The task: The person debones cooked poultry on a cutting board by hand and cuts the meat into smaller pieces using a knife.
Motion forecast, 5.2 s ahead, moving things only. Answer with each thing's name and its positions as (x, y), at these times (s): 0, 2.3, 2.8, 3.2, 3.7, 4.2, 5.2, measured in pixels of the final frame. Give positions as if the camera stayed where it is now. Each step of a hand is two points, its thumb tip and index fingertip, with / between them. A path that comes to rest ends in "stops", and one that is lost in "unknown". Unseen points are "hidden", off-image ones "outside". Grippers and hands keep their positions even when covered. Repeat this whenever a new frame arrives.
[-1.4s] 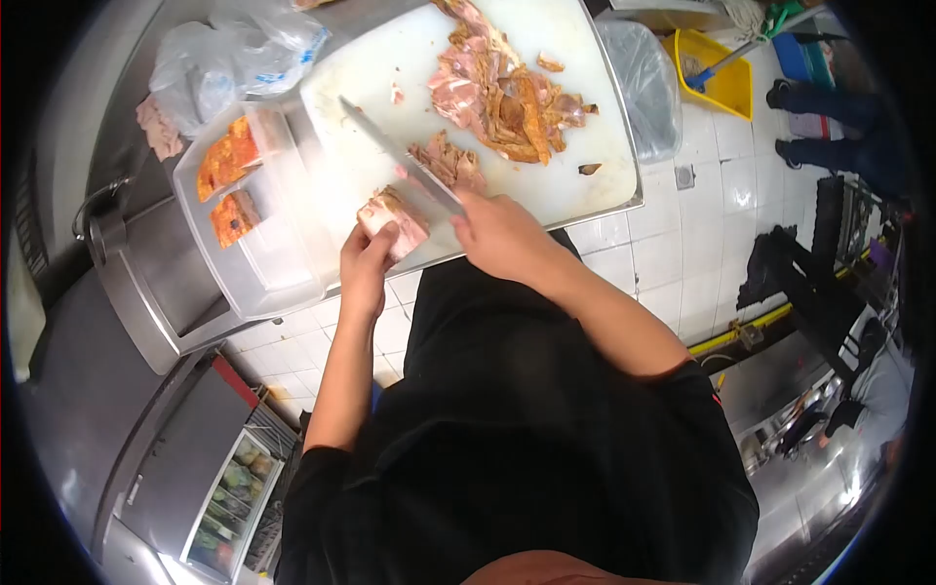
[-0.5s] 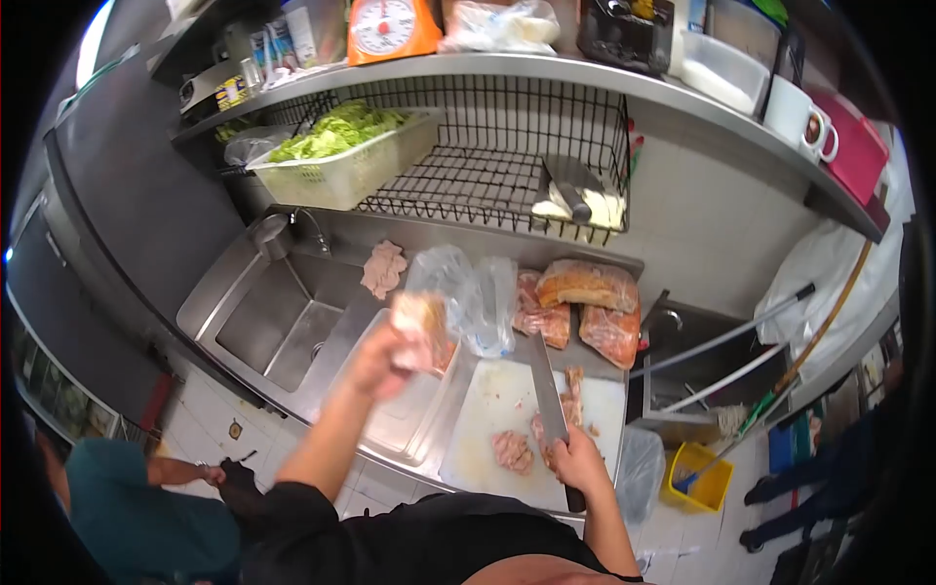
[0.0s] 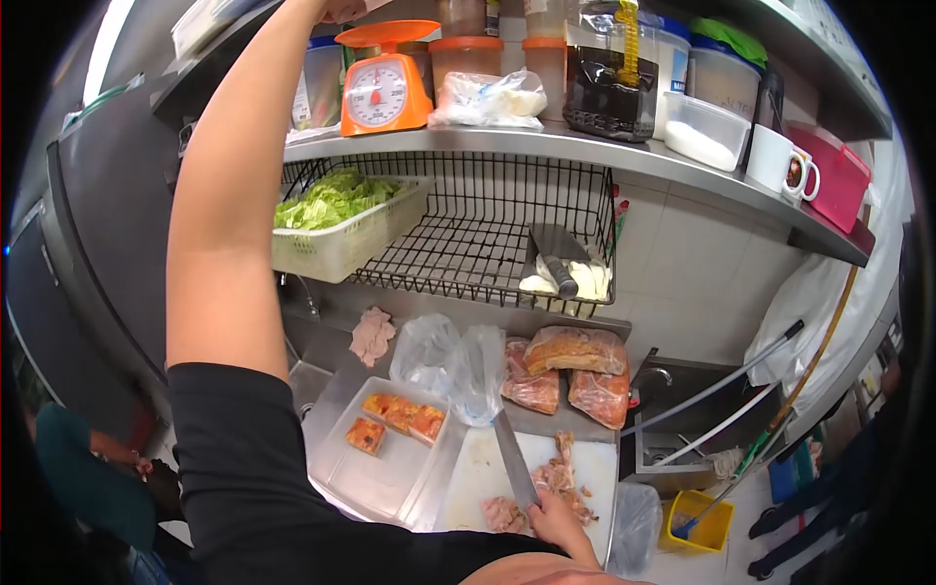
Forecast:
large kitchen knife: (522, 481) hidden hidden hidden (516, 507) (528, 537) (571, 557)

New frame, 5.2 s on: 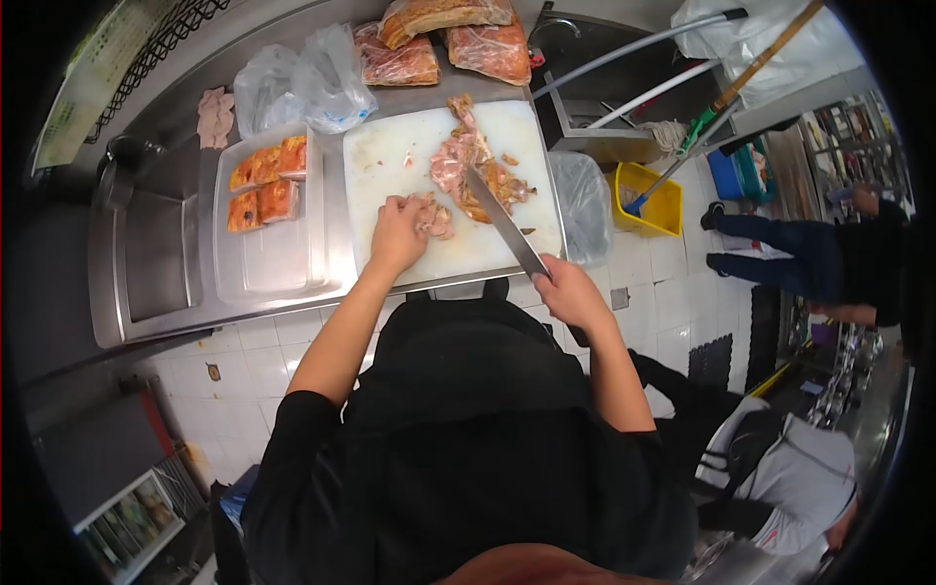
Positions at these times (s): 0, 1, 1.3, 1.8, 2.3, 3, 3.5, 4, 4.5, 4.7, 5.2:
large kitchen knife: (521, 247) (444, 241) (463, 214) (419, 215) (420, 211) (412, 208) (410, 210) (405, 211) stops
heap of pink meat scraps: (433, 218) (387, 192) (405, 181) (433, 165) stops
pink strip of poultry meat: (417, 219) (381, 259) (407, 233) (413, 226) (420, 223) hidden hidden (411, 233) hidden hidden hidden
left hand: (419, 232)/(420, 202) (374, 269)/(372, 257) (400, 244)/(396, 232) (402, 248)/(415, 230) (407, 244)/(420, 225) (416, 242)/(418, 236) (413, 241)/(414, 239) (404, 240)/(408, 234) (407, 241)/(411, 241) stops
right hand: (537, 273)/(540, 275) (465, 255)/(466, 261) (472, 235)/(472, 242) (438, 243)/(442, 235) (441, 242)/(444, 234) (429, 240)/(434, 229) (424, 240)/(429, 228) (423, 234)/(429, 223) (424, 239)/(426, 228) (420, 239)/(424, 226) (416, 241)/(424, 229)

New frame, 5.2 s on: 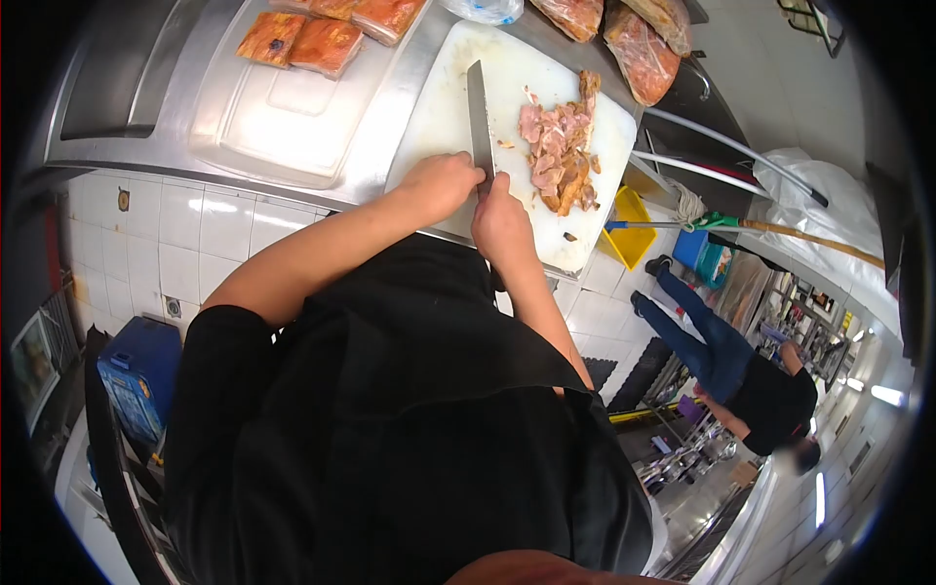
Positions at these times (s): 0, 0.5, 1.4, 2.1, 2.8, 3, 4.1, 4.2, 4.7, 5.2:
large kitchen knife: (484, 158) (483, 159) (476, 169) (476, 163) (492, 153) (572, 190) (635, 259) (624, 256) (557, 227) (554, 229)
pink strip of poultry meat: hidden (469, 179) (493, 176) (494, 174) (475, 186) (501, 179) (452, 164) stops
browned piece of poultry meat: hidden hidden hidden hidden hidden hidden (520, 166) (513, 191) (518, 191) (521, 191)
left hand: (466, 186)/(465, 186) (452, 196)/(463, 192) (454, 191)/(454, 191) (450, 191)/(457, 189) (451, 187)/(453, 187) (469, 188)/(473, 186) (517, 177)/(510, 175) (504, 197)/(499, 195) (498, 216)/(504, 193) (515, 213)/(517, 192)
right hand: (484, 198)/(497, 188) (488, 197)/(500, 188) (481, 222)/(489, 199) (480, 218)/(487, 200) (491, 193)/(502, 182) (564, 224)/(575, 216) (630, 286)/(634, 277) (620, 285)/(625, 276) (564, 256)/(566, 246) (563, 259)/(565, 250)

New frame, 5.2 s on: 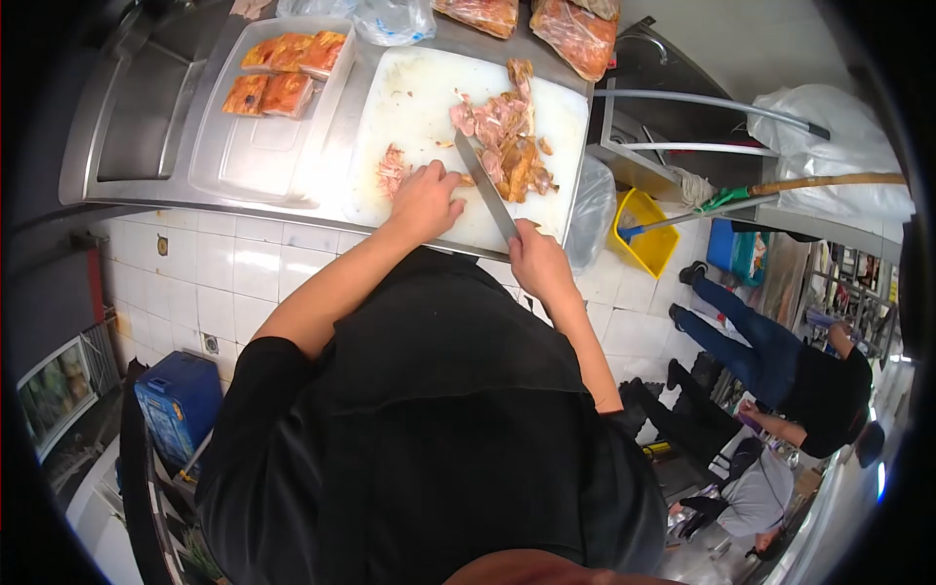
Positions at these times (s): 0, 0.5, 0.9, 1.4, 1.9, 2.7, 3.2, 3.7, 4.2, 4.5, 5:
large kitchen knife: (499, 212) (477, 193) (461, 171) (456, 165) (471, 174) (457, 184) (451, 185) (445, 185) (439, 186) (436, 180) (431, 175)
browned piece of poultry meat: (459, 181) (461, 200) (461, 199) (459, 199) (453, 199) (447, 192) (443, 190) (454, 192) stops
left hand: (458, 204)/(456, 184) (453, 197)/(455, 195) (455, 202)/(453, 202) (455, 202)/(452, 199) (436, 203)/(438, 198) (429, 216)/(441, 212) (420, 217)/(432, 213) (427, 211)/(431, 211) (423, 210)/(426, 211) stops
right hand: (514, 241)/(517, 232) (496, 231)/(502, 224) (487, 216)/(488, 207) (477, 212)/(481, 200) (478, 206)/(491, 193) (468, 225)/(474, 210) (459, 226)/(469, 211) (452, 225)/(465, 208) (440, 226)/(453, 215) (434, 229)/(453, 205) (431, 223)/(441, 210)

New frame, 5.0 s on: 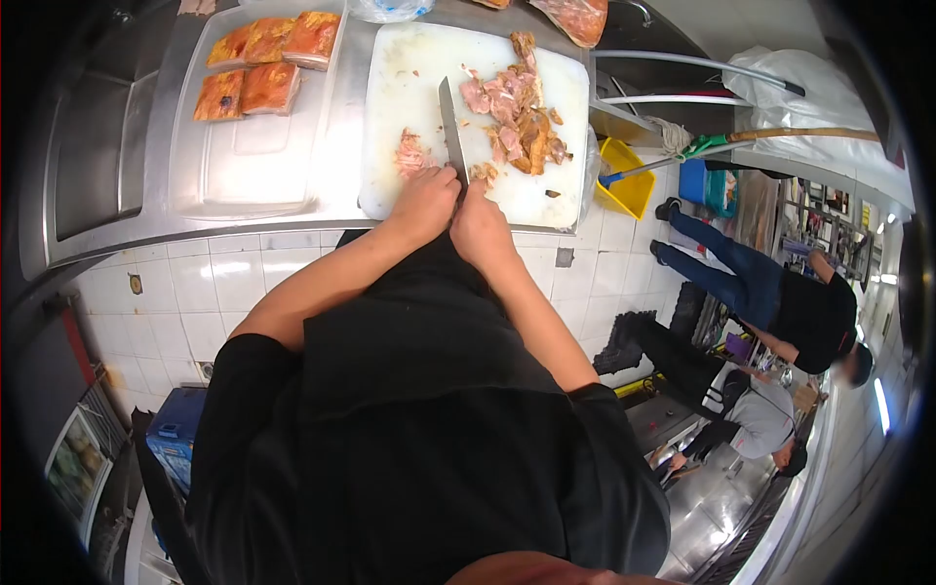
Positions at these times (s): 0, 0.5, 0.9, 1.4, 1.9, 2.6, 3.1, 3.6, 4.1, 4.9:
large kitchen knife: (456, 158) (523, 160) (588, 181) (608, 195) (574, 209) (494, 171) (488, 164) (483, 163) (536, 159) (617, 179)
browned piece of poultry meat: (481, 174) (471, 177) (429, 158) hidden hidden (408, 168) stops
small piece of poultry meat: hidden hidden hidden (491, 105) (483, 181) (489, 188) (489, 187) (489, 185) (490, 183) hidden
left hand: (452, 196)/(450, 195) (452, 200)/(460, 191) (470, 196)/(474, 187) (486, 115)/(487, 98) (472, 180)/(469, 170) (472, 194)/(482, 184) (474, 193)/(479, 191) (472, 198)/(475, 194) (478, 197)/(480, 190) (511, 133)/(508, 107)
right hand: (465, 208)/(471, 192) (525, 198)/(535, 189) (589, 212)/(591, 204) (611, 223)/(615, 213) (586, 239)/(588, 229) (515, 213)/(515, 201) (508, 201)/(511, 191) (497, 204)/(502, 192) (537, 190)/(544, 182) (616, 208)/(618, 206)

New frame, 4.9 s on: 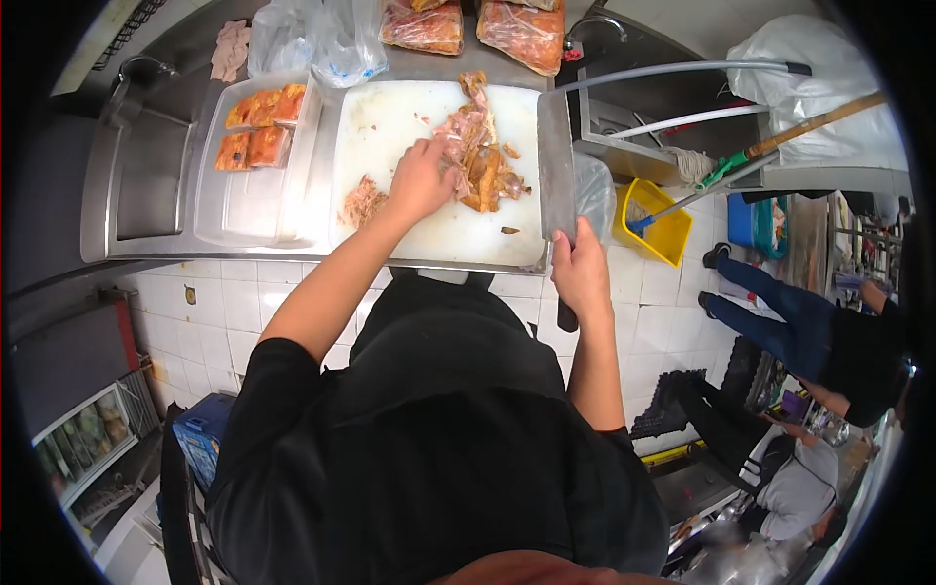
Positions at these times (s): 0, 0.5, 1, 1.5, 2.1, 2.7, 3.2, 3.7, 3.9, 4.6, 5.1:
large kitchen knife: (557, 202) (540, 237) (466, 259) (476, 227) (463, 222) (437, 206) (438, 208) (430, 199) (428, 202) (424, 189) (427, 193)
pinkish chunk of poultry meat: (450, 151) (443, 140) (448, 136) (423, 140) (431, 213) (433, 219) (431, 219) (430, 214) (430, 214) (431, 217) (435, 220)
left hand: (448, 171)/(444, 146) (435, 132)/(428, 126) (442, 145)/(443, 116) (413, 150)/(409, 142) (418, 220)/(421, 206) (423, 209)/(424, 204) (419, 205)/(421, 204) stops
right hand: (557, 235)/(565, 233) (552, 269)/(560, 263) (484, 288)/(490, 280) (481, 248)/(486, 242) (481, 252)/(487, 245) (455, 244)/(458, 234) (452, 238)/(455, 225) (450, 229)/(456, 218) (451, 233)/(456, 222) (437, 218)/(445, 197) (439, 217)/(449, 200)

